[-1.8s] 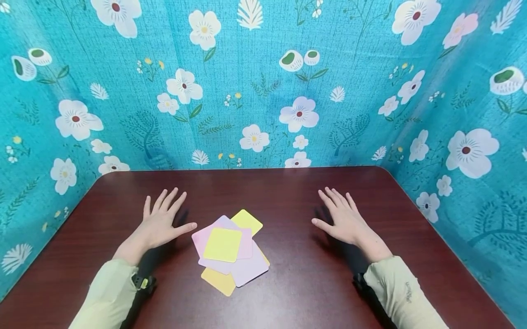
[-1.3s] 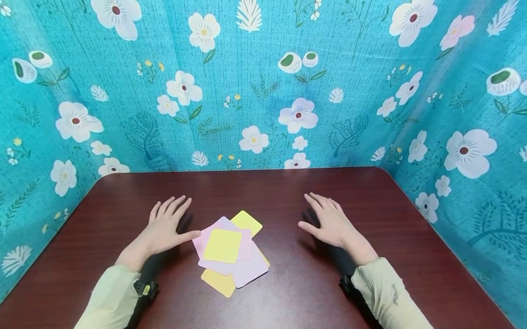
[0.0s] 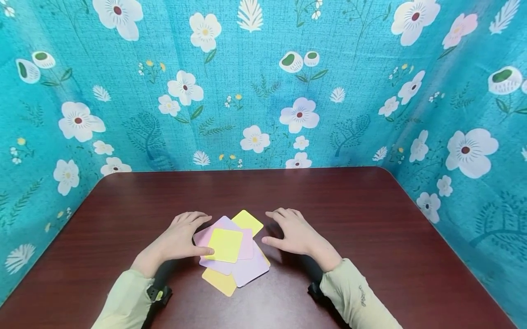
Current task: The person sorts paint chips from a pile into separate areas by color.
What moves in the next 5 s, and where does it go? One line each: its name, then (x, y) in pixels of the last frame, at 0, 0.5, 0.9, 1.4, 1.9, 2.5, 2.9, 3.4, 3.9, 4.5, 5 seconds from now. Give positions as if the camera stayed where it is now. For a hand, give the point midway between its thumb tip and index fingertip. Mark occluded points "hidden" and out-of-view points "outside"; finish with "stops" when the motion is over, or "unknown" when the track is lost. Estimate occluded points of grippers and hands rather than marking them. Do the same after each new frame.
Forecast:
yellow paint chip: (224, 245) (224, 245) (224, 245) (224, 247) (226, 246) (228, 244) (235, 240) (246, 236) (257, 232) (266, 225) (271, 217)
left hand: (216, 236) (222, 243) (223, 247) (224, 249) (227, 250) (229, 248) (234, 244) (246, 238) (254, 235) (264, 228) (269, 221)
right hand: (269, 227) (253, 238) (245, 243) (242, 249) (243, 254) (243, 250) (247, 245) (259, 238) (269, 234) (278, 226) (283, 219)

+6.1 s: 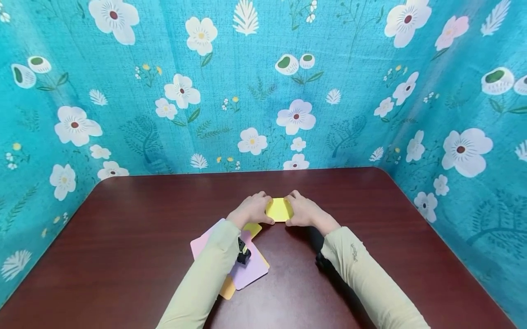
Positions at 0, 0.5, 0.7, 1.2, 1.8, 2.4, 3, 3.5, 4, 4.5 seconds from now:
left hand: (278, 213) (281, 210) (283, 210) (285, 210) (284, 210) (282, 209) (275, 211) (269, 212) (258, 214) (247, 222)
right hand: (290, 212) (293, 209) (295, 209) (297, 209) (298, 209) (297, 208) (296, 208) (288, 212) (281, 217) (272, 224)

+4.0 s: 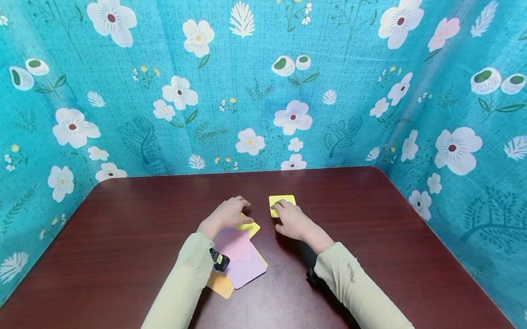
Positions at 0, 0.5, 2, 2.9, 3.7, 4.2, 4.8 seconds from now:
pink paint chip: (233, 247) (233, 247) (236, 246) (244, 241) (261, 234) (270, 235) (281, 236)
left hand: (256, 214) (245, 222) (236, 248) (243, 242) (259, 237) (269, 237) (280, 240)
right hand: (278, 216) (270, 224) (248, 250) (254, 241) (270, 235) (279, 238) (290, 238)

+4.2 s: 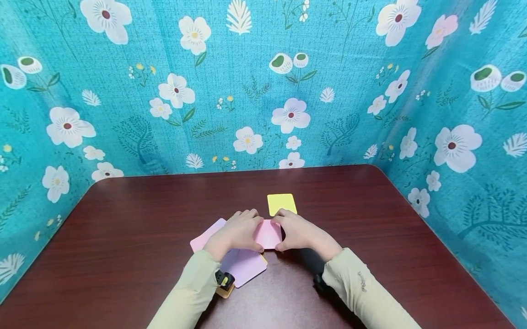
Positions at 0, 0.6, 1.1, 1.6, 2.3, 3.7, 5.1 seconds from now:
pink paint chip: (268, 234) (279, 235) (287, 235) stops
left hand: (267, 237) (278, 239) (285, 240) (288, 240) (288, 241) (259, 233) (214, 246)
right hand: (277, 237) (288, 237) (296, 238) (299, 239) (300, 240) (281, 233) (241, 237)

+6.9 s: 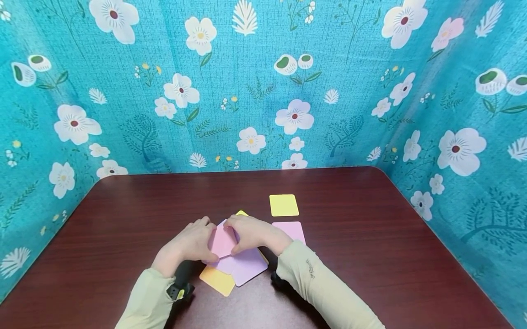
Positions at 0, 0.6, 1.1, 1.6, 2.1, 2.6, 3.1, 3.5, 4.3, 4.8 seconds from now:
pink paint chip: (222, 240) (235, 239) (246, 237) (258, 235) (270, 232) (280, 232) (289, 234) (292, 232) stops
left hand: (221, 247) (232, 242) (244, 241) (256, 239) (267, 238) (278, 239) (284, 241) (286, 240) (286, 239) (281, 238)
right hand: (232, 241) (246, 236) (258, 238) (270, 238) (281, 237) (293, 238) (298, 239) (300, 239) (301, 237) (296, 234)

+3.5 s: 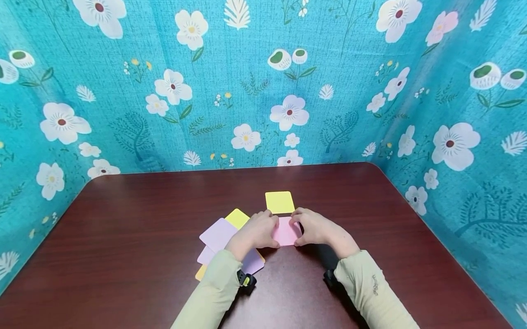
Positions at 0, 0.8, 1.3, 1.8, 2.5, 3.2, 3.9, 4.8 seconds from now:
left hand: (282, 238) (282, 237) (277, 236) (258, 234) (231, 232) (222, 242) (224, 241) (226, 240)
right hand: (296, 236) (297, 235) (292, 232) (276, 231) (256, 230) (238, 232) (232, 233) (232, 235)

